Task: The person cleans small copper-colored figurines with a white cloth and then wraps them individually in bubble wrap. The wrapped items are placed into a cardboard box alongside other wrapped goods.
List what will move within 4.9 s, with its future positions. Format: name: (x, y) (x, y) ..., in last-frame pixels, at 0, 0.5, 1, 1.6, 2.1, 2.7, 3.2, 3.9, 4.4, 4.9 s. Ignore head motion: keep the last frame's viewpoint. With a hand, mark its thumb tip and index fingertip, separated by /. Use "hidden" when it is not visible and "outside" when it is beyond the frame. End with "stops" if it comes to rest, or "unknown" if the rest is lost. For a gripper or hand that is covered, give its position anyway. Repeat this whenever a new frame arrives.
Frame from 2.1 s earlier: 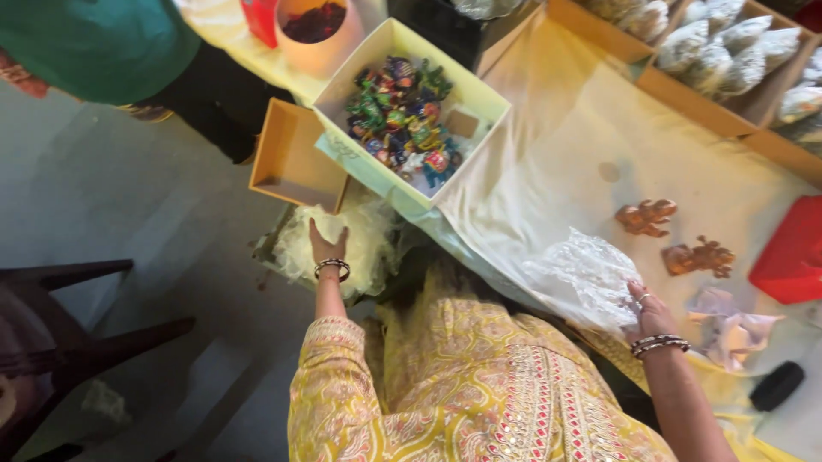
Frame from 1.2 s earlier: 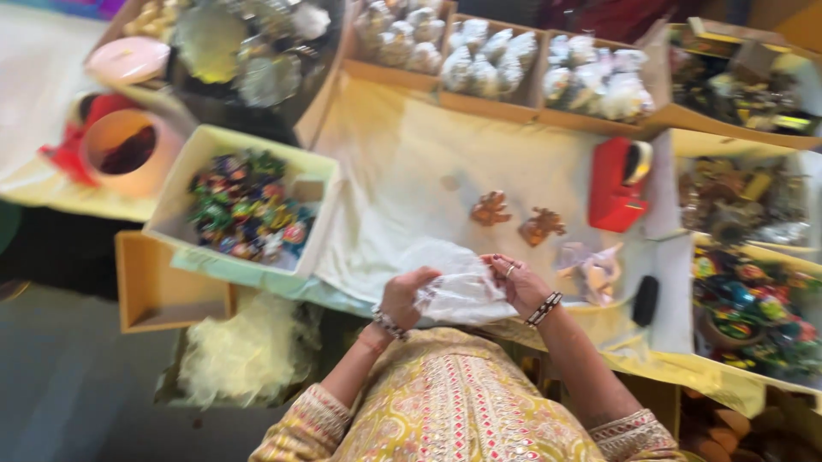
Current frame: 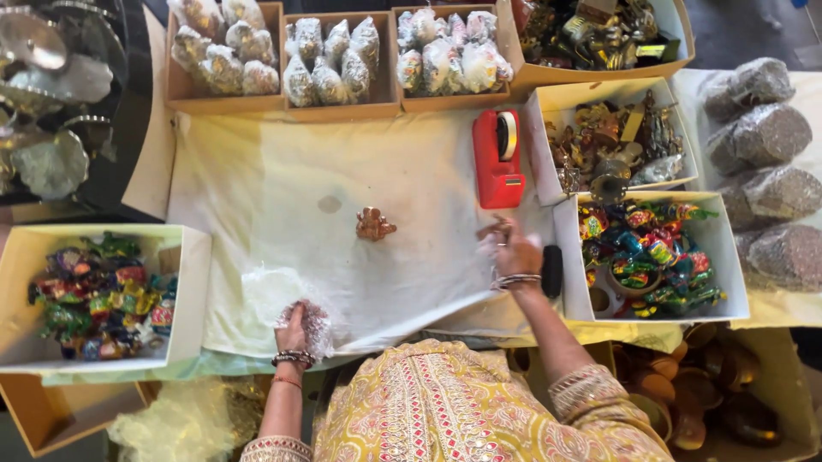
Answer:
clear bubble wrap sheet: (288, 305) (292, 290) (290, 285) (322, 249) (365, 253) (368, 274) (368, 277) (370, 278) (372, 286) (371, 286)
small copper figurine: (374, 225) (374, 225) (368, 228) (459, 237) stops
small copper figurine: (496, 234) (510, 238) (526, 242) stops
white cleaning cloth: (505, 254) (536, 272) (514, 275) stops
left hand: (301, 305)/(307, 303) (298, 287)/(305, 286) (296, 286)/(300, 288) (331, 268)/(331, 270) (353, 248)/(369, 245) (329, 251)/(322, 231) (369, 282)/(368, 255) (383, 245)/(382, 237) (385, 252)/(387, 237) (382, 230)/(379, 235)
right hand: (498, 230)/(508, 220) (489, 234)/(509, 211) (360, 233)/(363, 217) (444, 238)/(456, 216) (385, 274)/(383, 264) (403, 270)/(413, 258) (382, 293)/(380, 265) (383, 293)/(380, 264) (390, 255)/(392, 255) (395, 255)/(397, 255)

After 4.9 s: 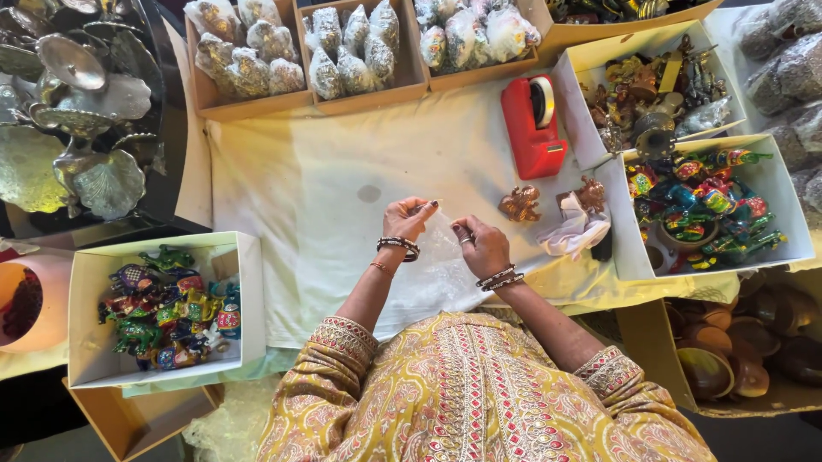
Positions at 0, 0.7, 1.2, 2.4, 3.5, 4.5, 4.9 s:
clear bubble wrap sheet: (434, 261) (440, 242) (418, 216) (395, 228) (394, 257) (394, 248) (405, 231)
left hand: (436, 203)/(433, 210) (417, 205)/(417, 196) (378, 189)/(379, 191) (442, 242)/(440, 237) (417, 291)/(423, 286) (422, 276)/(394, 226) (422, 268)/(424, 238)
right hand: (456, 227)/(457, 226) (475, 219)/(471, 220) (463, 201)/(465, 187) (444, 203)/(434, 195) (420, 279)/(413, 232) (412, 275)/(406, 245) (457, 243)/(451, 218)

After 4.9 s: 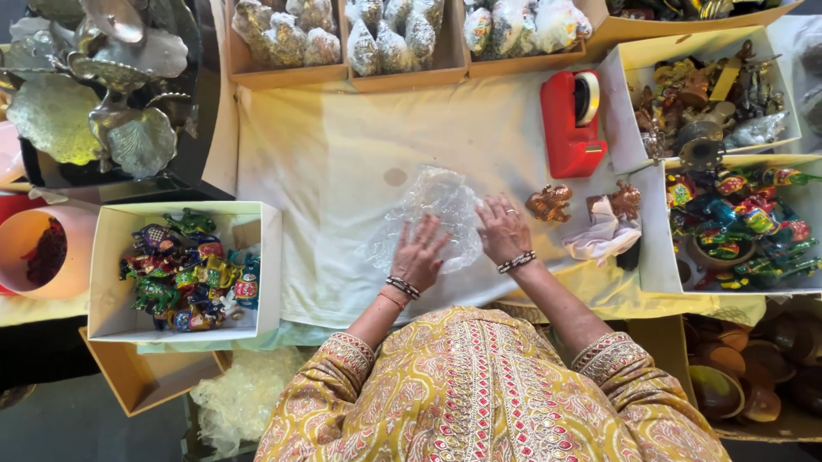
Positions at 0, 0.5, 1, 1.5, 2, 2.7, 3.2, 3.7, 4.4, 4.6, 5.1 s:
small copper figurine: (548, 203) (548, 203) (548, 203) (548, 203) (548, 203) (548, 203) (548, 203) (548, 203) (553, 204) (552, 203) (475, 215)
left hand: (442, 260)/(448, 231) (456, 279)/(460, 262) (438, 186)/(437, 168) (438, 161)/(440, 161) (482, 194)/(484, 186) (409, 219)/(404, 184) (441, 265)/(427, 230) (447, 270)/(422, 229) (454, 276)/(450, 234) stops
right hand: (482, 239)/(479, 213) (451, 258)/(450, 229) (447, 265)/(448, 228) (446, 265)/(450, 228) (445, 264)/(447, 229) (445, 265)/(446, 230) (450, 228)/(438, 204) (460, 263)/(470, 225) (548, 205)/(574, 183) (551, 198)/(568, 188) (490, 208)/(496, 200)

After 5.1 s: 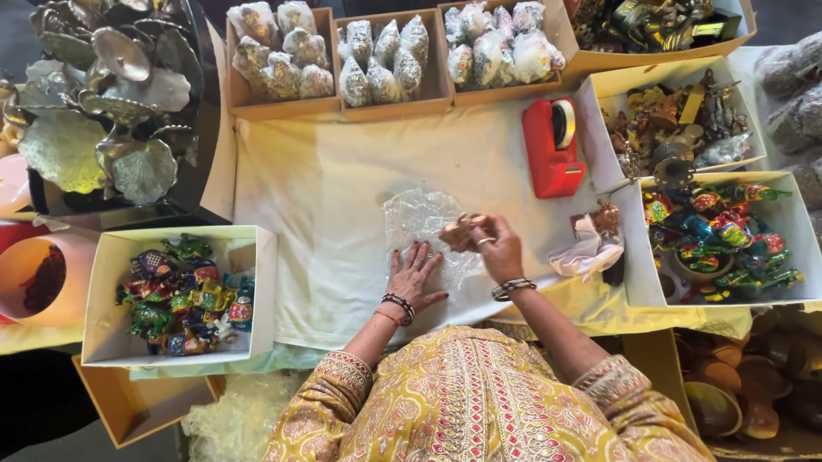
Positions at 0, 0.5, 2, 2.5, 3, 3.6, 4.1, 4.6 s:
clear bubble wrap sheet: (428, 231) (428, 231) (431, 243) (439, 243) (453, 249) (454, 245) (440, 252) (429, 245)
small copper figurine: (461, 232) (465, 224) (435, 245) (436, 245) (441, 247) (443, 245) (437, 242) (427, 243)
left hand: (446, 296)/(440, 253) (440, 306)/(441, 276) (418, 205)/(413, 200) (415, 215)/(394, 197) (441, 238)/(435, 232) (436, 237)/(447, 220) (440, 278)/(443, 257) (440, 280)/(444, 260)
right hand: (475, 225)/(480, 217) (465, 223)/(476, 211) (443, 279)/(432, 262) (445, 278)/(434, 262) (445, 281)/(435, 261) (447, 284)/(434, 261) (482, 243)/(499, 224) (450, 241)/(453, 237)

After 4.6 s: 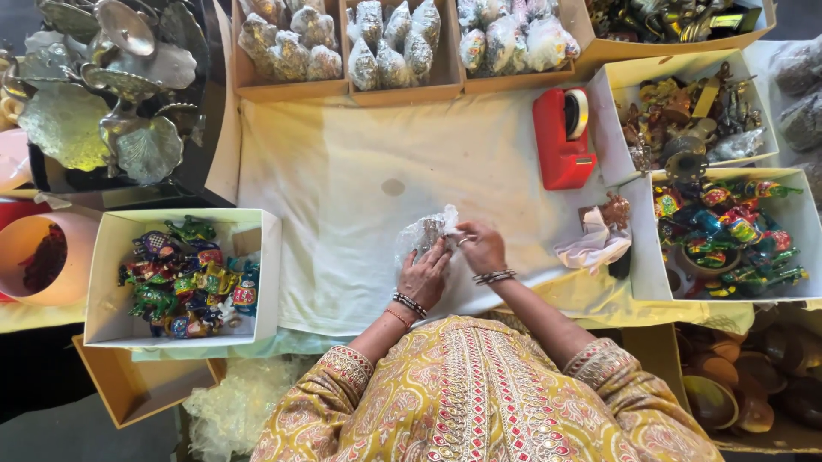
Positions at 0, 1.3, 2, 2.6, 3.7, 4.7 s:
left hand: (443, 270)/(448, 250) (436, 236)/(435, 235) (439, 260)/(435, 241) (378, 280)/(394, 259) (437, 229)/(435, 230) (392, 252)/(404, 241)
right hand: (455, 231)/(457, 227) (449, 259)/(441, 239) (449, 223)/(453, 205) (455, 235)/(434, 218) (444, 224)/(445, 220) (442, 230)/(435, 230)

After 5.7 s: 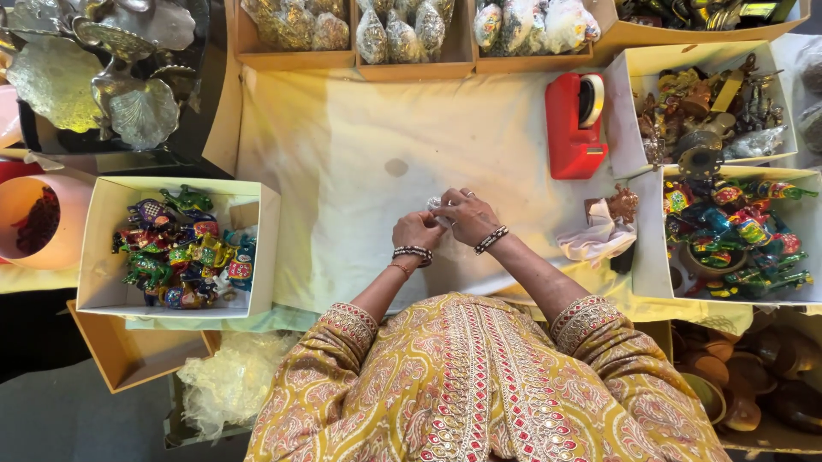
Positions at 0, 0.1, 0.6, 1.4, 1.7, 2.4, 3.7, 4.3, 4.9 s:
clear bubble wrap sheet: (438, 212) (438, 212) (447, 215) (455, 209) stops
small copper figurine: (439, 214) (440, 214) (446, 210) (453, 208) stops
left hand: (448, 221)/(439, 226) (447, 220)/(437, 225) (442, 211)/(439, 210) (452, 205)/(455, 201) (451, 205)/(456, 201) (450, 211)/(446, 198) (463, 212)/(460, 191) stops
right hand: (446, 220)/(436, 215) (447, 221)/(434, 214) (451, 209)/(451, 202) (446, 267)/(445, 231) (450, 238)/(451, 231) (462, 208)/(470, 198) (471, 210)/(473, 204) (485, 199)/(485, 196) (468, 206)/(468, 204)

